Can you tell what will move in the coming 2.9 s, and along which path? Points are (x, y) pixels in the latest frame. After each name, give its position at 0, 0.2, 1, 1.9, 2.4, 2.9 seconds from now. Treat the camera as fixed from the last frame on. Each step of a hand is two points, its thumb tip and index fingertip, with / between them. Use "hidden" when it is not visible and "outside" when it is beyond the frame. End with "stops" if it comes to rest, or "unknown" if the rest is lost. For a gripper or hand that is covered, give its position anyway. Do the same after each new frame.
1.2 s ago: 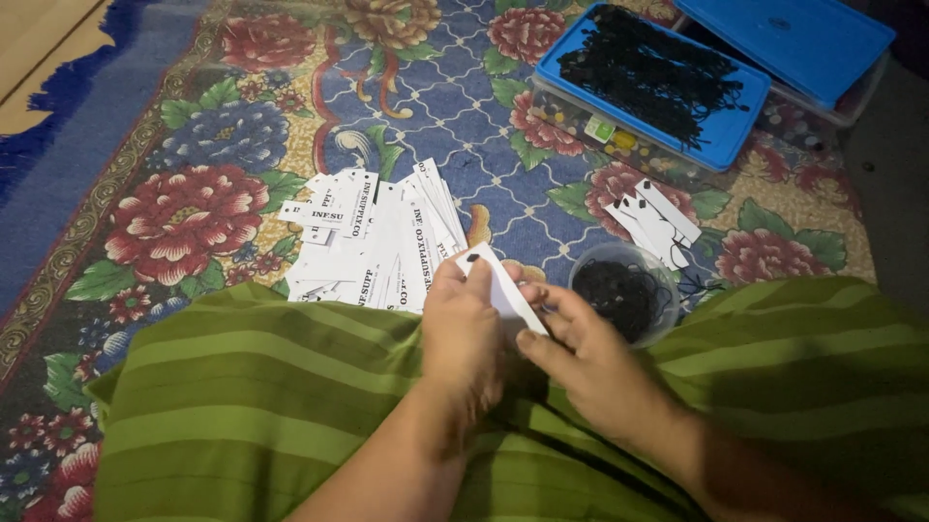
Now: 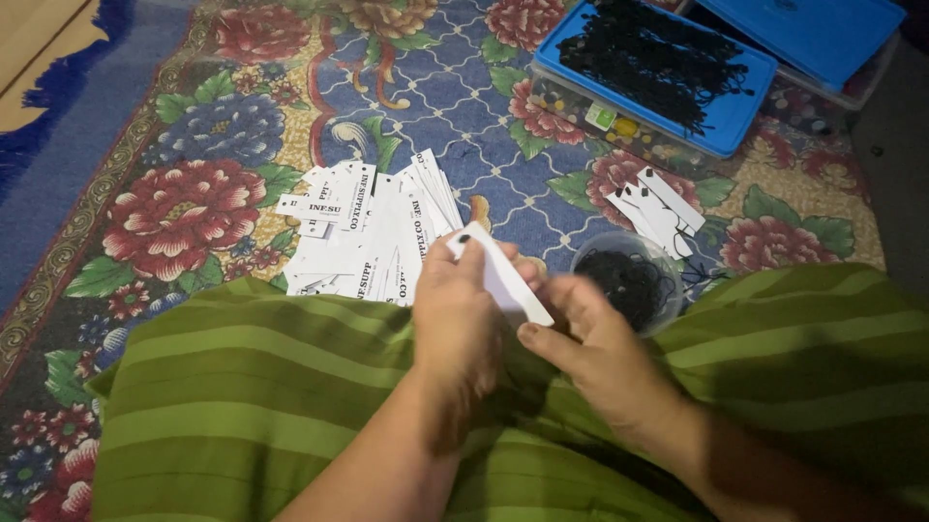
white tag with black fastener: (501, 276) (547, 283) (682, 182) (667, 192) stops
white printed paper tag: hidden hidden hidden hidden (366, 231) (477, 281)
left hand: (475, 240)/(486, 233) (531, 257)/(537, 239) (416, 245)/(407, 231) (378, 258)/(360, 248) (361, 249)/(366, 259) (487, 273)/(475, 276)
right hand: (530, 337)/(523, 294) (536, 341)/(529, 268) (714, 213)/(713, 221) (686, 203)/(725, 176) (589, 294)/(588, 289) (642, 248)/(639, 241)

